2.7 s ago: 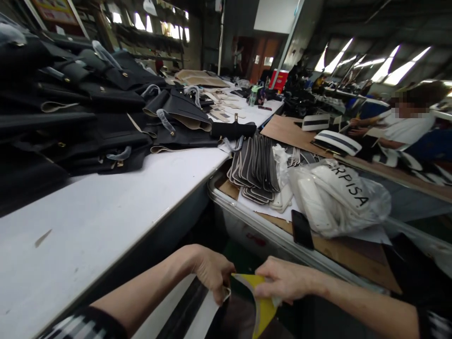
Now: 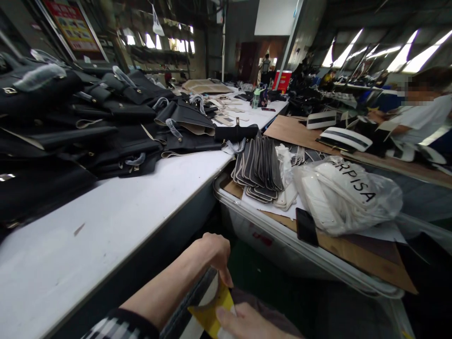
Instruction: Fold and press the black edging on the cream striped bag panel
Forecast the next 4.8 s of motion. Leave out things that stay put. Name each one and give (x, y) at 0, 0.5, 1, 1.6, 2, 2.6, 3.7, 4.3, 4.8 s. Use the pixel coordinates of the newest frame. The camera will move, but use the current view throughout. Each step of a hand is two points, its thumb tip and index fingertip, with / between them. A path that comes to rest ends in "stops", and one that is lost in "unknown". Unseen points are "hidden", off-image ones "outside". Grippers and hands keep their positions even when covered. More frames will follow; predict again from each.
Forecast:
yellow forked scraper tool: (220, 315) (234, 268) (197, 241) (190, 249) (205, 233) (202, 232) (206, 237) (211, 254) (195, 243)
cream striped bag panel with black edging: (194, 311) (188, 293) (197, 279) (200, 278) (192, 277) (191, 274) (194, 278) (189, 295) (150, 338)
left hand: (233, 292)/(224, 272) (191, 243)/(197, 244) (188, 251)/(199, 252) (186, 251)/(192, 267) (185, 257)/(179, 276) (187, 258)/(189, 237) (188, 254)/(192, 252) (191, 256)/(192, 264) (120, 294)/(135, 282)
right hand: (211, 309)/(219, 337) (228, 265)/(223, 274) (189, 240)/(188, 258) (184, 252)/(185, 256) (196, 232)/(205, 246) (180, 238)/(197, 233) (182, 244)/(201, 240) (188, 246)/(204, 250) (179, 237)/(191, 239)

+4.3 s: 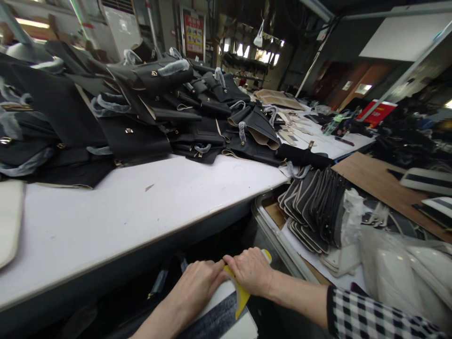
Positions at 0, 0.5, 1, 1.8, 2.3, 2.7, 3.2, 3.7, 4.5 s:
yellow forked scraper tool: (245, 282) (232, 258) (239, 272) (245, 298) (252, 301) (274, 299) (253, 276) (254, 284) (253, 284)
cream striped bag panel with black edging: (215, 315) (175, 338) (174, 335) (200, 327) (197, 326) (200, 326) (205, 319) (200, 326) outside
left hand: (229, 273)/(224, 279) (168, 273)/(176, 264) (96, 322)/(108, 306) (223, 279)/(233, 268) (232, 271)/(234, 269) (237, 281)/(234, 271) (238, 282)/(234, 269) (238, 281)/(240, 271) (219, 279)/(217, 250)
right hand: (226, 258)/(236, 269) (221, 243)/(227, 249) (226, 249)/(236, 267) (240, 266)/(246, 283) (243, 274)/(248, 290) (284, 267)/(251, 283) (239, 278)/(242, 272) (240, 286)/(239, 275) (253, 301)/(241, 259)

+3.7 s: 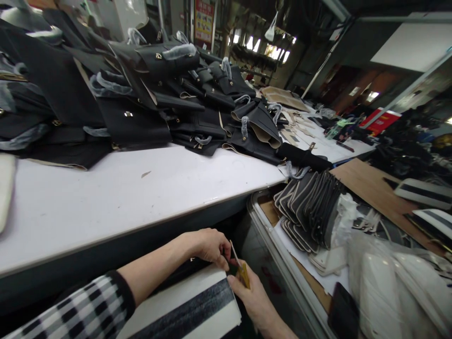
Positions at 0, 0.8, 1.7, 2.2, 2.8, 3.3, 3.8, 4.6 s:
yellow forked scraper tool: (243, 274) (242, 274) (83, 307) (49, 319) (52, 319) (58, 313) (68, 312) (87, 318)
cream striped bag panel with black edging: (187, 309) (164, 324) outside outside outside outside outside outside
left hand: (228, 270)/(230, 262) (209, 266)/(209, 239) (81, 338)/(92, 326) unknown
right hand: (230, 275)/(229, 265) (241, 290)/(233, 250) (25, 312)/(84, 296) outside/(52, 311) outside/(42, 322) outside/(49, 318) outside/(61, 314) outside/(82, 318)

